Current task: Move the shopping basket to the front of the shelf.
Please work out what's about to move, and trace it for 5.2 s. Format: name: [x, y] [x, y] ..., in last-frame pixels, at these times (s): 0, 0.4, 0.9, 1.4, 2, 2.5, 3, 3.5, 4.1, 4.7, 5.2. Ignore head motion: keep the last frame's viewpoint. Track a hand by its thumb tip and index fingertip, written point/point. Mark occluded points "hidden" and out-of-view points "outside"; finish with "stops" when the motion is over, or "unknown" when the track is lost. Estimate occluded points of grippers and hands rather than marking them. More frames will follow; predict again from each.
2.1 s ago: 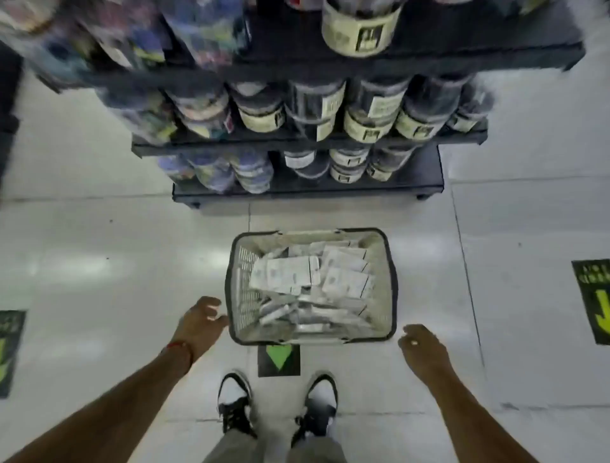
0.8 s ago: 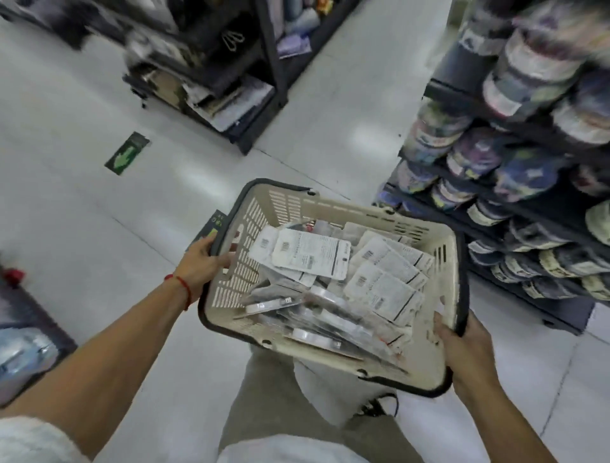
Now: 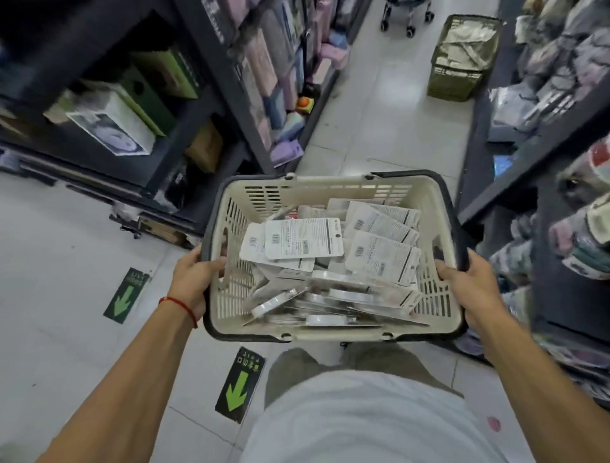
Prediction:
beige shopping basket: [334, 256] [354, 105] outside outside outside outside outside outside outside outside outside
left hand: [228, 264]/[230, 246] [267, 110]/[270, 93] outside outside outside outside outside outside outside outside outside
right hand: [436, 261]/[438, 250] [442, 118]/[446, 109] [460, 14]/[465, 4] outside outside outside outside outside outside [472, 4]/[468, 12] [471, 4]/[468, 10]

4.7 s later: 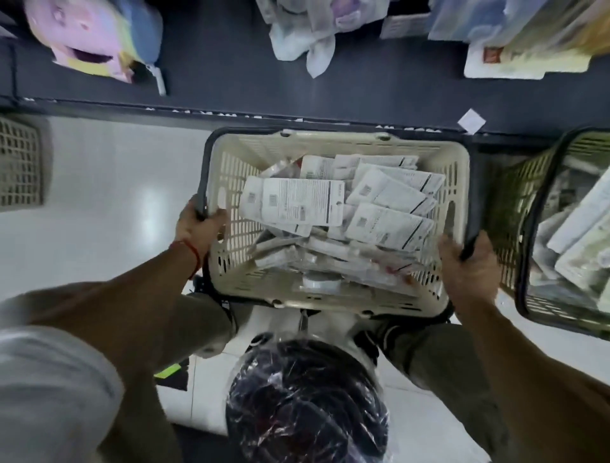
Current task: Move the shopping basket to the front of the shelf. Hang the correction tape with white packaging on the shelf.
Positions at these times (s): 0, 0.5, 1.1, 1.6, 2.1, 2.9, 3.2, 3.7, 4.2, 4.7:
white correction tape pack: [388, 228] [388, 228] [388, 228] [365, 220] [372, 220] [321, 233] [336, 242] [239, 213] [236, 189] [213, 209]
white correction tape pack: [302, 201] [302, 201] [302, 201] [302, 201] [271, 222] [278, 220] [278, 221] [293, 197] [247, 224] [221, 231]
white correction tape pack: hidden hidden hidden hidden hidden hidden hidden hidden [289, 244] [261, 230]
left hand: [228, 213]/[218, 207] [229, 208]/[203, 213] [274, 237]/[272, 215] [266, 241]/[279, 232] [240, 212]/[249, 198] [306, 252]/[295, 219] [310, 267]/[308, 229] [240, 225]/[223, 210] [261, 227]/[244, 199] [263, 250]/[234, 211]
right hand: [441, 235]/[456, 242] [439, 241]/[465, 246] [337, 258]/[344, 236] [379, 233]/[372, 237] [376, 239]/[374, 219] [313, 236]/[326, 228] [337, 244]/[342, 228] [323, 189]/[324, 205] [305, 207]/[313, 218] [292, 200]/[284, 201]

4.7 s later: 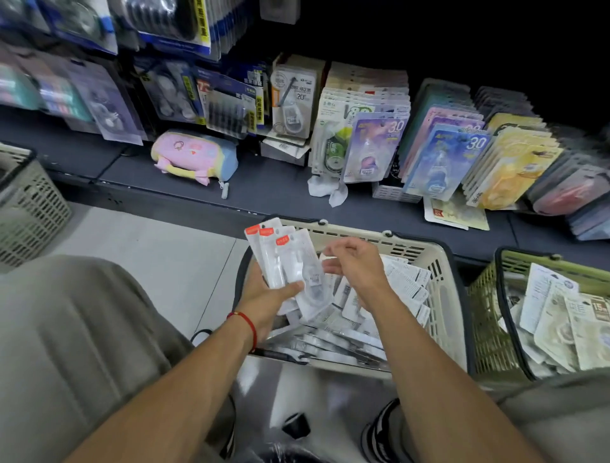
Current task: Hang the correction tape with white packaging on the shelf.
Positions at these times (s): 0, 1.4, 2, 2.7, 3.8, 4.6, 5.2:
white correction tape pack: [259, 258] [300, 58] [191, 11] outside [209, 9] [247, 25] [255, 33]
white correction tape pack: [275, 263] [314, 55] [213, 6] outside [250, 18] [288, 36] outside
white correction tape pack: [304, 273] [332, 66] [265, 22] [264, 16] outside outside hidden
white correction tape pack: hidden [363, 105] [341, 7] [343, 5] hidden hidden hidden
left hand: [304, 289]/[285, 255] [351, 95]/[326, 51] [273, 26]/outside [272, 32]/outside [263, 15]/outside [298, 24]/[265, 14] [274, 35]/[252, 7]
right hand: [334, 251]/[327, 251] [360, 16]/outside [352, 7]/[355, 17] [342, 49]/[352, 56] [341, 8]/[351, 5] [306, 58]/[308, 59] [348, 2]/[351, 10]

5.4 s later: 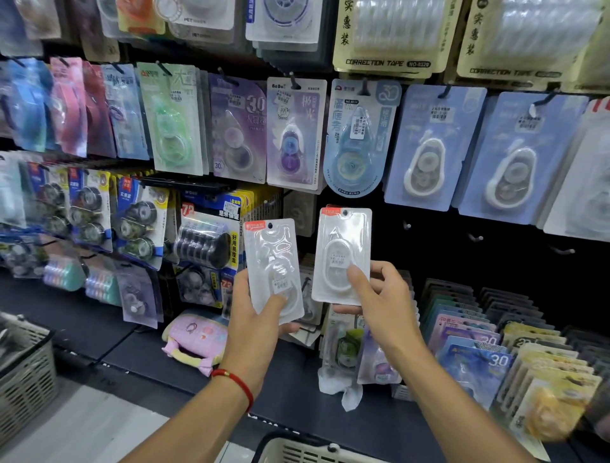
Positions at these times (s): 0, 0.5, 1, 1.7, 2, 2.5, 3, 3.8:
white correction tape pack: [274, 270] [294, 274] [339, 259] [337, 240] stops
left hand: [287, 294]/[272, 266] [297, 296]/[286, 273] [319, 320]/[316, 271] [316, 447]/[330, 422] outside outside outside outside
right hand: [351, 266]/[353, 268] [335, 289]/[334, 293] [341, 271]/[340, 269] [402, 460]/[404, 457] outside outside outside outside

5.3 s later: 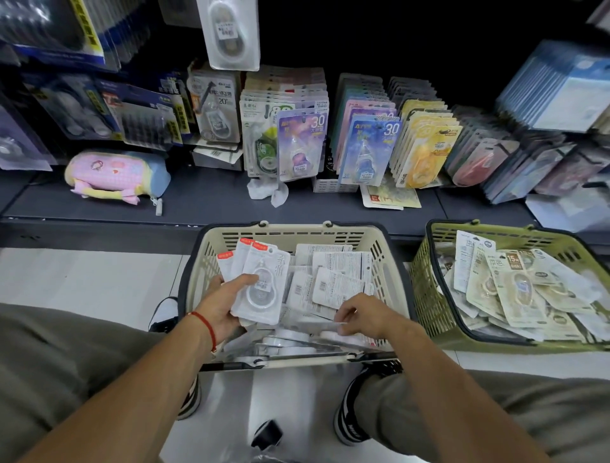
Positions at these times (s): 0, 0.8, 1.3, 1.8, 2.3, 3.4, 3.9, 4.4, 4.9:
white correction tape pack: [229, 270] [246, 211] [175, 43] [66, 28] [56, 20] [114, 32] [89, 29] [94, 26] [137, 33]
white correction tape pack: [245, 263] [267, 205] outside outside outside outside outside outside outside
white correction tape pack: [262, 284] [279, 233] [195, 59] [99, 27] [87, 16] [136, 18] outside outside outside
white correction tape pack: [319, 323] [313, 235] [240, 70] outside outside outside hidden hidden hidden
left hand: [260, 280]/[250, 271] [281, 237]/[256, 210] [236, 68]/[199, 46] [136, 40]/[60, 11] [137, 36]/[55, 1] [148, 8]/[123, 22] [135, 27]/[87, 12] [138, 22]/[89, 6] [173, 28]/[133, 9]
right hand: [341, 333]/[339, 323] [325, 224]/[318, 218] [263, 46]/[273, 58] outside [232, 59]/[225, 4] [173, 58]/[182, 48] [226, 2]/[235, 0] [250, 43]/[257, 57] [199, 31]/[197, 27]

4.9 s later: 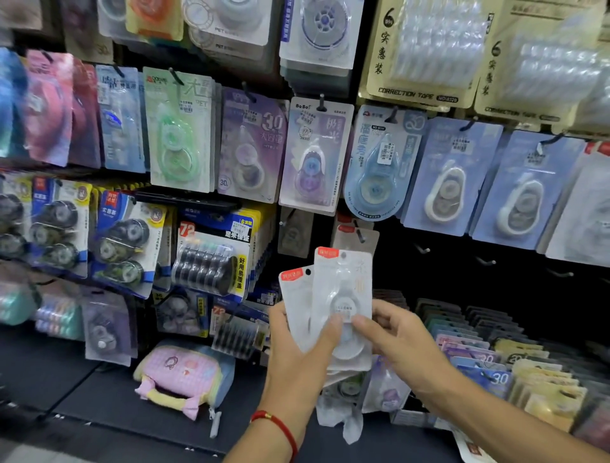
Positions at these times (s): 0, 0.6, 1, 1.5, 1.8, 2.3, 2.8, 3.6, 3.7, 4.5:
white correction tape pack: [296, 305] [303, 310] [321, 314] [363, 286] [360, 282] [351, 247] [348, 264] stops
white correction tape pack: [341, 307] [366, 285] [356, 258] hidden hidden hidden hidden hidden hidden hidden
left hand: [339, 317]/[312, 302] [314, 314]/[294, 284] [328, 319]/[313, 279] [352, 347]/[349, 296] [353, 342]/[337, 294] [330, 362]/[328, 316] outside/[333, 438] outside outside outside
right hand: [355, 315]/[345, 302] [374, 278]/[366, 279] [356, 309]/[347, 309] [370, 295]/[369, 288] [368, 288]/[369, 287] [344, 293]/[342, 263] [408, 452]/[408, 450] outside outside outside

